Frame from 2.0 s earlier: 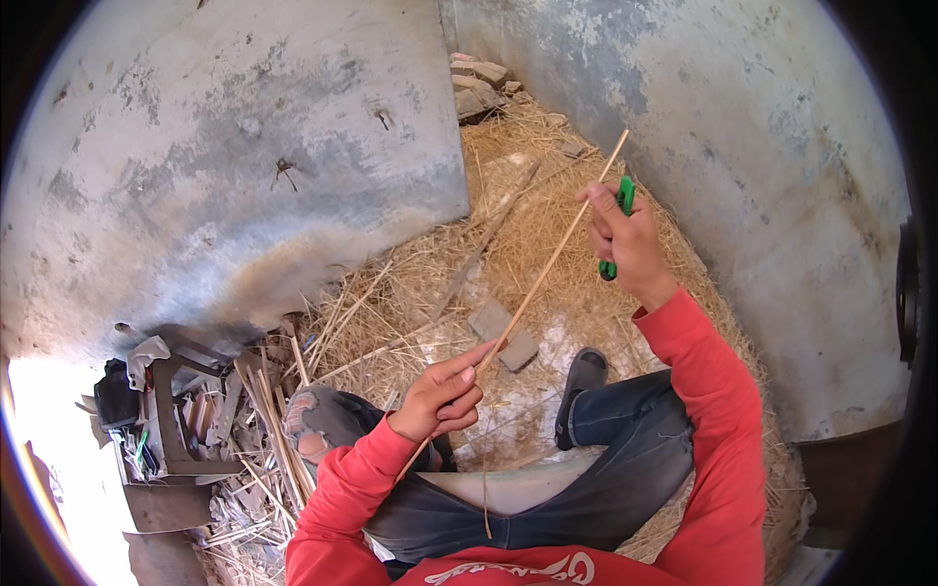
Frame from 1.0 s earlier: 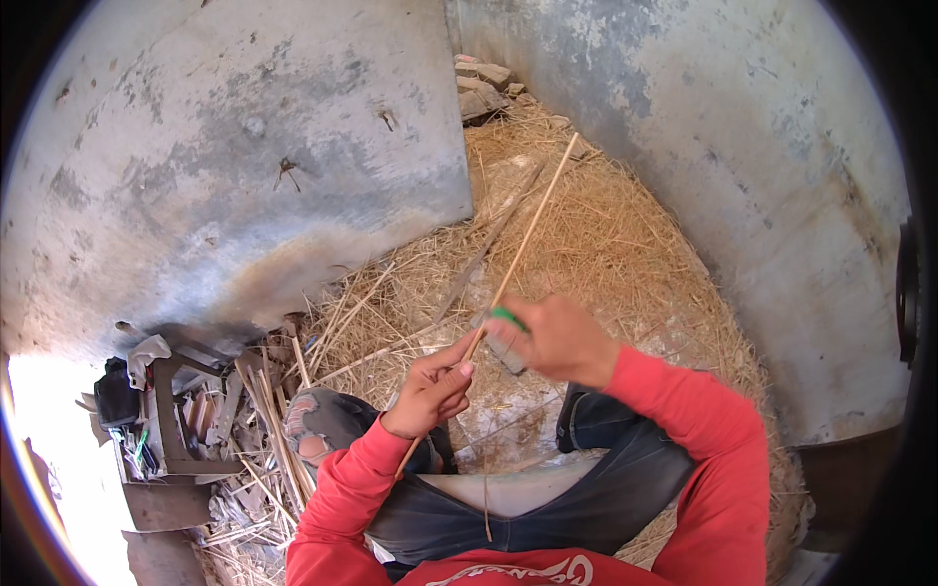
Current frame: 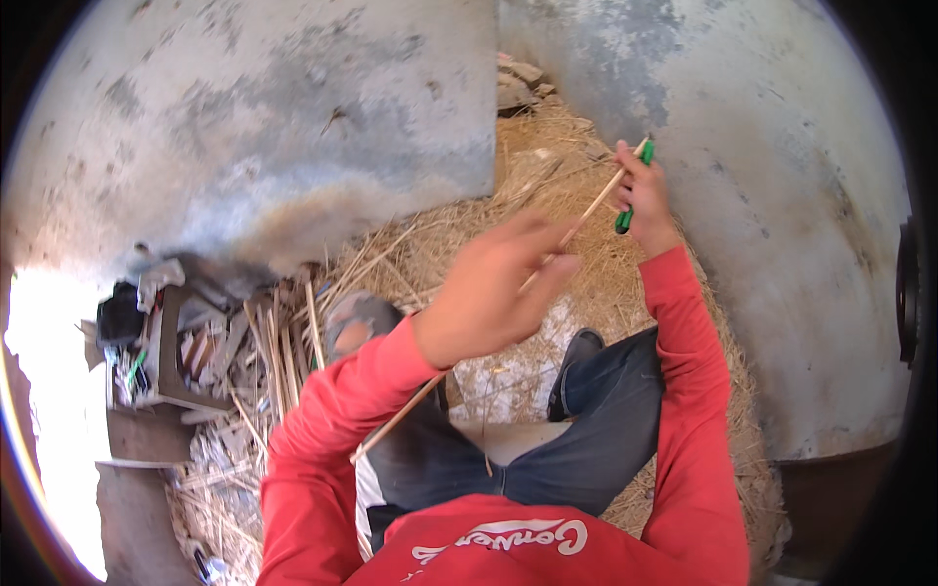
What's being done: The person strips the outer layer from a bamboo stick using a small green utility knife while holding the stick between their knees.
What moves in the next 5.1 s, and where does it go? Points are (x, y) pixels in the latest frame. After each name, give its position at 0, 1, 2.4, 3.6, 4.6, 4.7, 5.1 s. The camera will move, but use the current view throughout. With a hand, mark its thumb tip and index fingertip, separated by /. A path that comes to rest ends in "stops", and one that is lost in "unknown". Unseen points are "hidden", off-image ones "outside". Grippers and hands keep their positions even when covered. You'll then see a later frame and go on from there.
thin bamboo stick: (545, 261) (512, 351) (513, 359) (495, 238) (492, 218) (488, 218) (489, 233)
green utility knife: (636, 185) (672, 292) (688, 327) (618, 155) (528, 204) (532, 195) (603, 146)
left hand: (564, 272)/(576, 234) (649, 562)/(641, 532) (387, 498)/(453, 469) (483, 274)/(498, 250) (478, 239)/(493, 232) (476, 243)/(491, 236) (465, 265)/(482, 255)
right hand: (621, 144)/(616, 163) (698, 246)/(683, 264) (733, 290)/(715, 300) (621, 97)/(599, 111) (512, 205)/(518, 196) (528, 185)/(535, 176) (602, 143)/(598, 159)

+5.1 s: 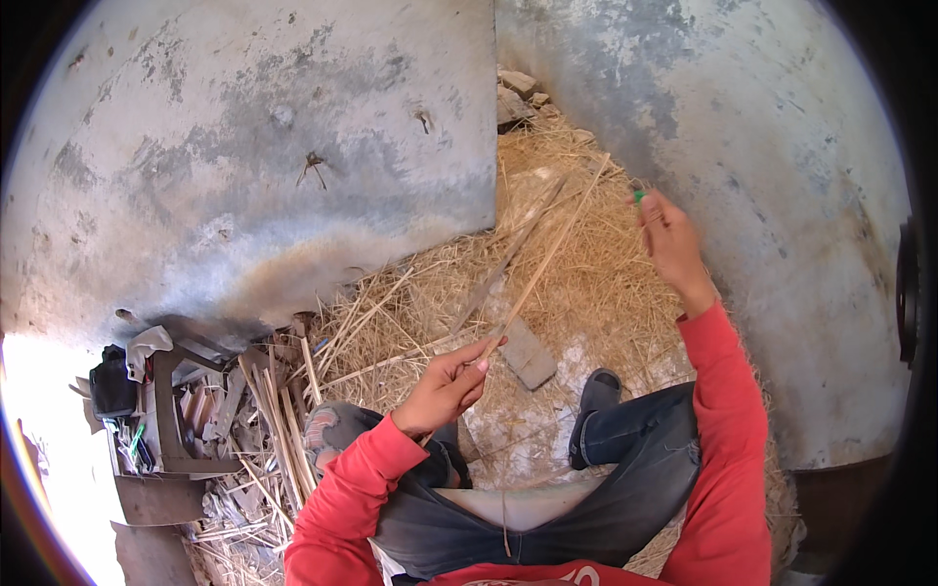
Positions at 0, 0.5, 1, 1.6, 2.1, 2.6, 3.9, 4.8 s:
thin bamboo stick: (511, 319) (519, 313) (520, 302) (517, 293) (519, 304) (498, 301) (515, 336) (174, 215)
green utility knife: (640, 201) (545, 291) (562, 243) (523, 299) (556, 292) (539, 293) hidden (556, 315)
left hand: (487, 364)/(504, 342) (496, 352)/(515, 333) (493, 345)/(513, 326) (491, 340)/(510, 321) (506, 346)/(510, 316) (498, 338)/(494, 306) (488, 374)/(493, 346) (107, 167)/(133, 128)
right hand: (642, 200)/(633, 213) (554, 278)/(558, 287) (557, 265)/(551, 272) (525, 300)/(529, 322) (528, 308)/(537, 311) (535, 307)/(543, 309) (617, 211)/(618, 217) (534, 330)/(539, 325)

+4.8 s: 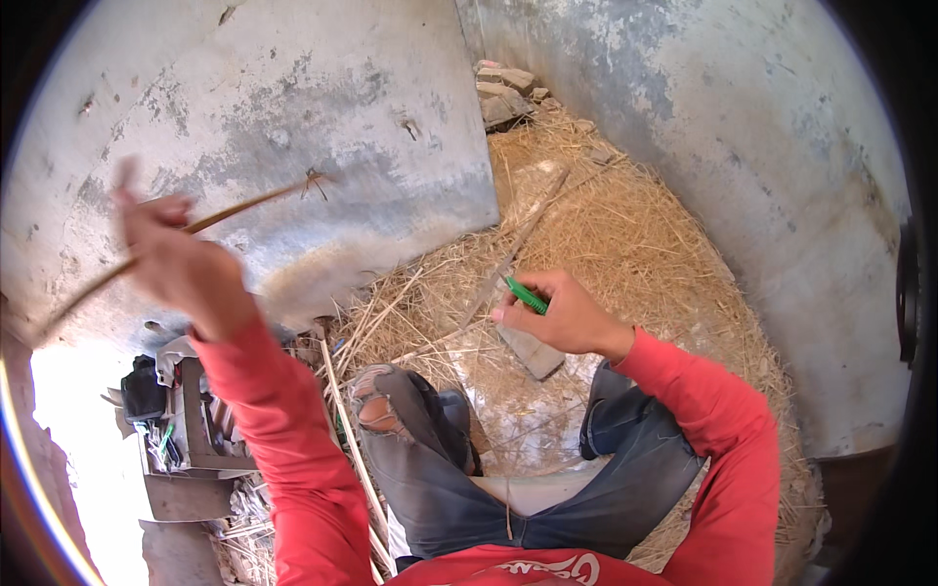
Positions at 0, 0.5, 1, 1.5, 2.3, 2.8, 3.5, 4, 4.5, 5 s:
thin bamboo stick: (188, 230) (491, 305) (555, 260) (533, 292) (508, 287) (504, 283) (514, 281) (546, 283) (512, 291) (541, 314)
green utility knife: (528, 297) (581, 275) (640, 235) (636, 195) (534, 262) (558, 255) (640, 192) (573, 268) (515, 336) (645, 166)
left hand: (134, 200)/(151, 169) (476, 271)/(513, 249) (444, 366)/(435, 332) (483, 378)/(500, 356) (499, 343)/(509, 324) (483, 359)/(492, 335) (483, 376)/(496, 354) (516, 358)/(527, 329) (495, 342)/(509, 316) (487, 383)/(505, 357)
right hand: (504, 312)/(514, 308) (557, 235)/(543, 258) (620, 190)/(607, 211) (620, 194)/(605, 215) (553, 258)/(563, 242) (540, 260)/(556, 259) (631, 186)/(633, 199) (539, 259)/(553, 280) (507, 342)/(529, 344) (609, 210)/(620, 203)

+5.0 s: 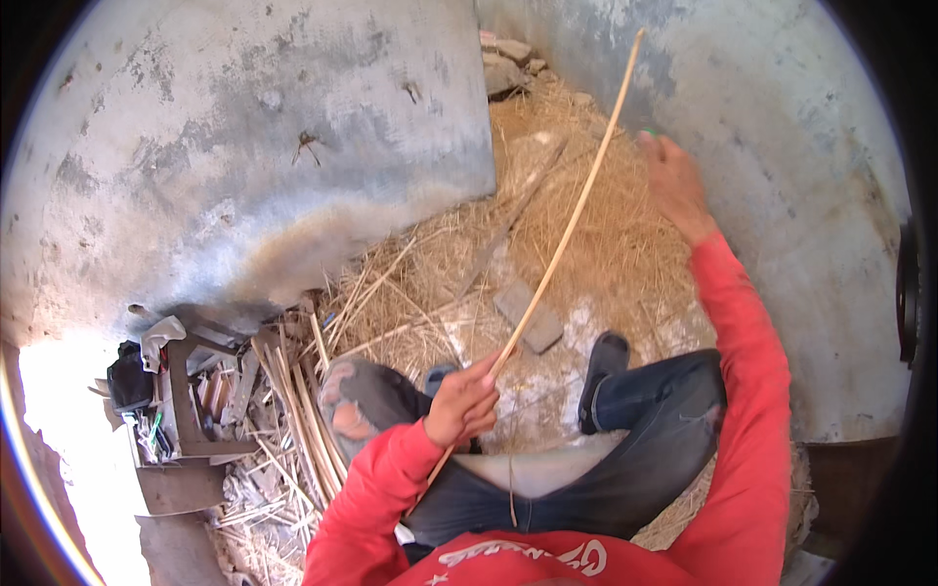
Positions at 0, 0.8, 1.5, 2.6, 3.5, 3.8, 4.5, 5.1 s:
thin bamboo stick: (542, 287) (500, 259) (543, 293) (500, 283) (492, 291) (490, 290) (508, 283) (497, 288)
green utility knife: (649, 138) (502, 321) (636, 147) (508, 317) (505, 319) (522, 264) (548, 251) (504, 303)
left hand: (488, 361)/(505, 332) (474, 336)/(486, 304) (485, 376)/(502, 345) (485, 342)/(488, 313) (477, 338)/(490, 312) (479, 338)/(491, 310) (491, 347)/(497, 318) (480, 341)/(490, 315)
right hand: (613, 180)/(621, 174) (492, 333)/(515, 325) (627, 152)/(628, 166) (504, 314)/(524, 309) (495, 323)/(517, 319) (511, 266)/(520, 263) (542, 253)/(551, 257) (507, 304)/(522, 298)

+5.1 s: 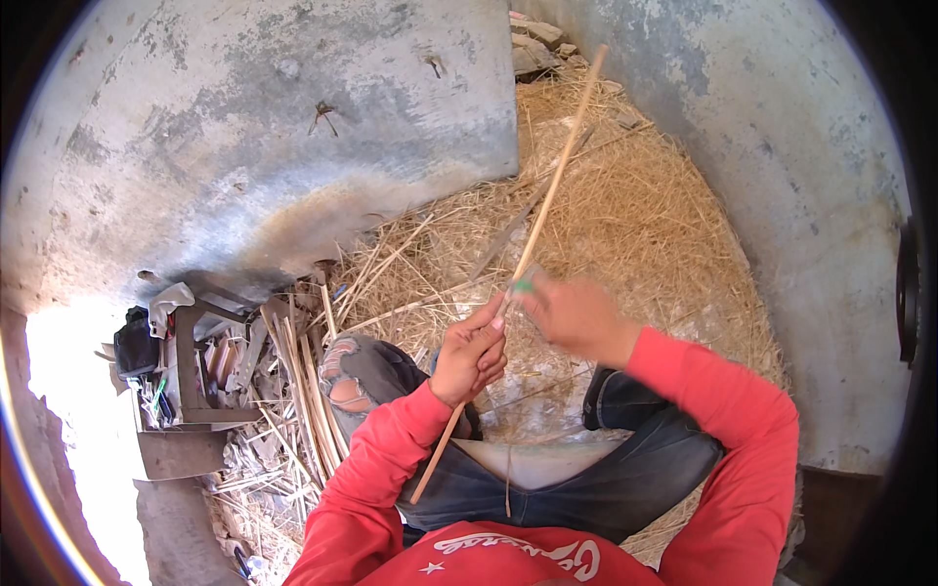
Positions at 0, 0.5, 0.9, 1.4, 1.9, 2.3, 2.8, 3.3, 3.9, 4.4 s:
thin bamboo stick: (520, 272) (519, 254) (515, 257) (505, 272) (524, 252) (546, 257) (516, 253) (514, 276) (571, 287) (561, 291)
green utility knife: (526, 289) (520, 310) (516, 311) (513, 310) (601, 208) (572, 253) (531, 295) (537, 273) (701, 203) (624, 218)
left hand: (497, 326)/(510, 299) (486, 323)/(503, 293) (484, 322)/(506, 297) (482, 320)/(501, 295) (486, 329)/(509, 306) (504, 326)/(526, 321) (488, 313)/(506, 295) (489, 326)/(511, 312) (514, 360)/(536, 351) (526, 344)/(551, 338)
right hand: (529, 291)/(544, 285) (509, 316)/(533, 317) (504, 322)/(526, 319) (503, 321)/(527, 319) (589, 209)/(600, 223) (536, 260)/(553, 263) (527, 311)/(539, 294) (533, 284)/(550, 277) (700, 152)/(681, 171) (592, 212)/(605, 241)

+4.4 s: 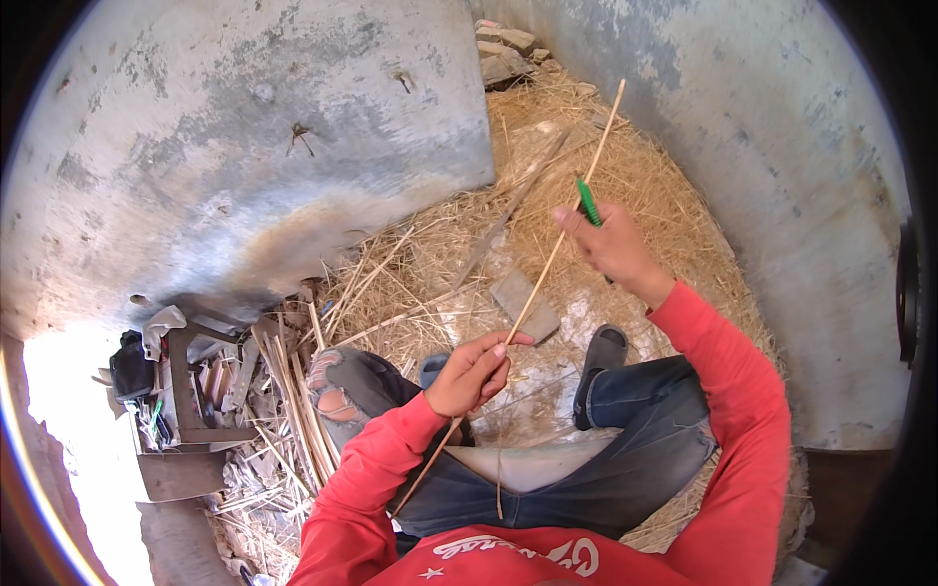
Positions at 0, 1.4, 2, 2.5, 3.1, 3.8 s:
thin bamboo stick: (533, 293) (530, 315) (556, 300) (531, 275) (516, 273) (501, 271)
green utility knife: (592, 217) hidden (662, 181) (597, 199) (555, 219) (520, 248)
left hand: (502, 347)/(528, 340) (493, 362)/(519, 347) (504, 365)/(527, 352) (488, 351)/(508, 336) (478, 344)/(500, 329) (475, 332)/(494, 315)
right hand: (559, 213)/(575, 241) (665, 147)/(655, 168) (640, 155)/(640, 175) (588, 201)/(601, 212) (550, 228)/(566, 239) (517, 265)/(534, 272)

